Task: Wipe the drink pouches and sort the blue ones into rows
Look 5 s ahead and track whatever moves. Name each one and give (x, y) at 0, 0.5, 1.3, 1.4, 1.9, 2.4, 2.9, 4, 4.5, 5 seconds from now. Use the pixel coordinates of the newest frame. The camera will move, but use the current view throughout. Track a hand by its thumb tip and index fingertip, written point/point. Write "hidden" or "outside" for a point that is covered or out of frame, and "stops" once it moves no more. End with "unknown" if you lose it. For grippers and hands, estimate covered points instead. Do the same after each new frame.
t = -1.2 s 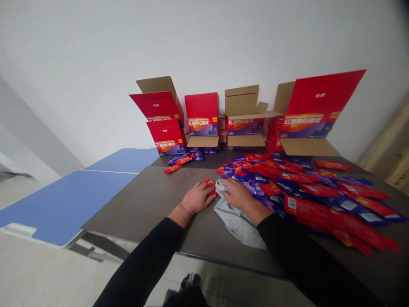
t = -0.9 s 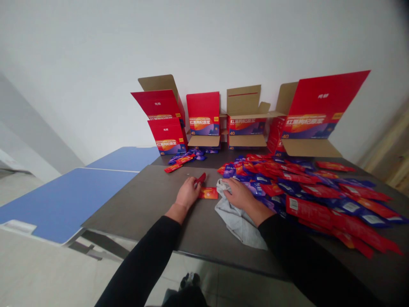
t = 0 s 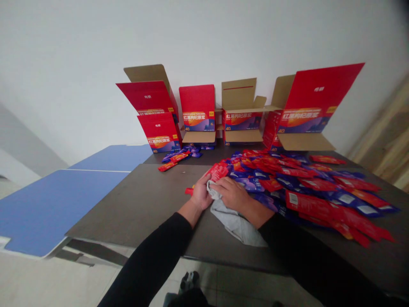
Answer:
gray cloth: (234, 220) (235, 215) (237, 209) (236, 216) (234, 219) (237, 207) (232, 212) (237, 216) (237, 211) (235, 226)
red drink pouch: (217, 174) (216, 177) (218, 178) (218, 177) (219, 179) (220, 178) (212, 177) (219, 192) (217, 186) (215, 180)
left hand: (212, 175)/(216, 173) (213, 175)/(218, 173) (212, 173)/(218, 169) (212, 173)/(222, 171) (218, 175)/(227, 171) (213, 175)/(220, 168) (214, 175)/(213, 168) (221, 177)/(228, 177) (214, 172)/(224, 177) (210, 170)/(224, 179)
right hand: (223, 194)/(209, 188) (230, 186)/(218, 177) (235, 180)/(228, 172) (229, 187)/(219, 182) (229, 186)/(220, 179) (239, 172)/(238, 168) (233, 181)/(227, 175) (236, 183)/(225, 175) (237, 181)/(228, 172) (220, 197)/(209, 196)

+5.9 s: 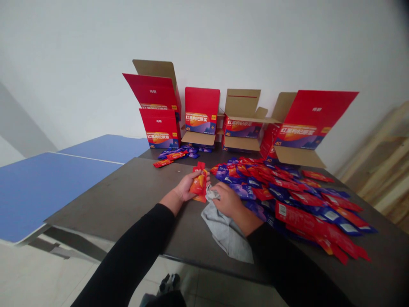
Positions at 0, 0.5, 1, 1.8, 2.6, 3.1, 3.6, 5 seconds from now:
red drink pouch: (200, 182) (200, 174) hidden hidden hidden hidden hidden hidden
red drink pouch: (199, 198) (199, 198) (199, 198) (195, 193) (197, 179) (197, 175) (195, 175) (205, 196)

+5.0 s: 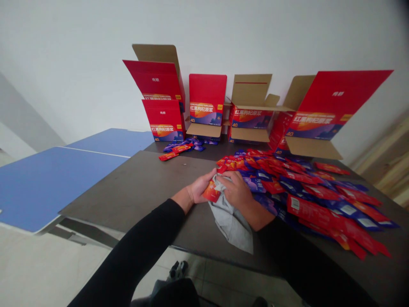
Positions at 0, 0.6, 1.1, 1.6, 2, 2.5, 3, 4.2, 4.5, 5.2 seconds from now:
gray cloth: (231, 220) (232, 213) (228, 230) (228, 223) (231, 215) (228, 212) (228, 221) (227, 227) (227, 225) (231, 219)
red drink pouch: (213, 189) (214, 185) (210, 178) (212, 190) (213, 185) (207, 171) (211, 176) (213, 176) (212, 187) (210, 189)
left hand: (217, 170)/(230, 177) (216, 171)/(226, 178) (207, 164)/(221, 171) (211, 165)/(225, 182) (215, 170)/(222, 178) (208, 166)/(211, 164) (210, 164)/(223, 171) (212, 165)/(219, 178) (211, 164)/(223, 183) (217, 190)/(220, 188)
right hand: (226, 185)/(214, 178) (237, 179)/(229, 167) (210, 199)/(201, 197) (226, 186)/(214, 175) (233, 179)/(226, 168) (235, 179)/(228, 168) (221, 192)/(209, 193) (218, 194)/(205, 194) (222, 189)/(210, 185) (230, 181)/(223, 171)

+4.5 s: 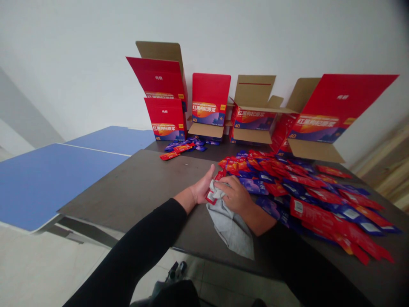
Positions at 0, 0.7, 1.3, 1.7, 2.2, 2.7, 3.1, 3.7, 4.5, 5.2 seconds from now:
gray cloth: (229, 227) (233, 220) (232, 227) (232, 225) (232, 225) (233, 226) (234, 227) (232, 223) (231, 224) (237, 214)
red drink pouch: (215, 188) (212, 190) (206, 174) (227, 156) (229, 161) hidden hidden hidden hidden hidden
red drink pouch: (169, 156) (169, 156) (169, 156) (169, 156) (169, 156) (172, 154) (172, 154) (183, 161) (213, 174) (218, 186)
left hand: (214, 165)/(225, 184) (220, 191)/(223, 189) (211, 166)/(210, 168) (234, 158)/(230, 157) (223, 161)/(223, 162) (176, 159)/(167, 154) (177, 158)/(166, 153) (180, 159)/(185, 158) (209, 167)/(222, 175) (217, 174)/(229, 184)
right hand: (224, 191)/(212, 186) (232, 182)/(226, 172) (219, 201)/(211, 196) (219, 201)/(212, 197) (219, 200)/(212, 196) (220, 201)/(213, 197) (220, 201)/(213, 195) (223, 196)/(213, 189) (217, 197)/(207, 195) (236, 181)/(227, 170)

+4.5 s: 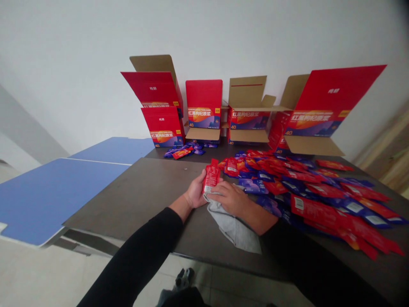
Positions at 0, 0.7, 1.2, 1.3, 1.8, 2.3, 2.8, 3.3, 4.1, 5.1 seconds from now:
gray cloth: (233, 226) (239, 216) (232, 222) (231, 228) (232, 226) (232, 215) (230, 220) (230, 227) (234, 213) (234, 224)
red drink pouch: (212, 177) (217, 189) (212, 184) (213, 180) (214, 192) (213, 182) (205, 176) (213, 179) (213, 187) (213, 194)
left hand: (207, 171)/(221, 177) (216, 177)/(228, 185) (211, 172)/(222, 179) (211, 172)/(222, 183) (219, 180)/(223, 190) (215, 179)/(220, 180) (207, 171)/(212, 169) (212, 171)/(226, 181) (212, 173)/(224, 181) (220, 181)/(224, 190)
right hand: (218, 199)/(207, 198) (236, 183)/(226, 172) (227, 190)/(215, 185) (219, 197)/(207, 195) (229, 187)/(220, 176) (237, 178)/(233, 169) (232, 185)/(223, 176) (218, 195)/(208, 193) (237, 180)/(230, 169) (229, 185)/(222, 174)

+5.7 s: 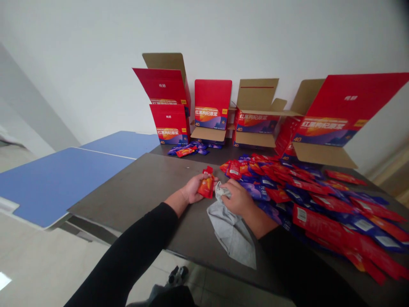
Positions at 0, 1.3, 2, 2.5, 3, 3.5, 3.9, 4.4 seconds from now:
red drink pouch: (206, 183) (234, 171) (230, 169) stops
red drink pouch: (187, 151) (187, 151) (186, 152) (188, 150) (184, 145) (193, 163) (207, 181) (216, 190)
left hand: (209, 177)/(214, 176) (238, 164)/(232, 165) (184, 160)/(178, 153) (190, 156)/(181, 148) (188, 149)/(182, 145) (194, 160)/(197, 161) (202, 171)/(216, 181) (214, 178)/(226, 185)

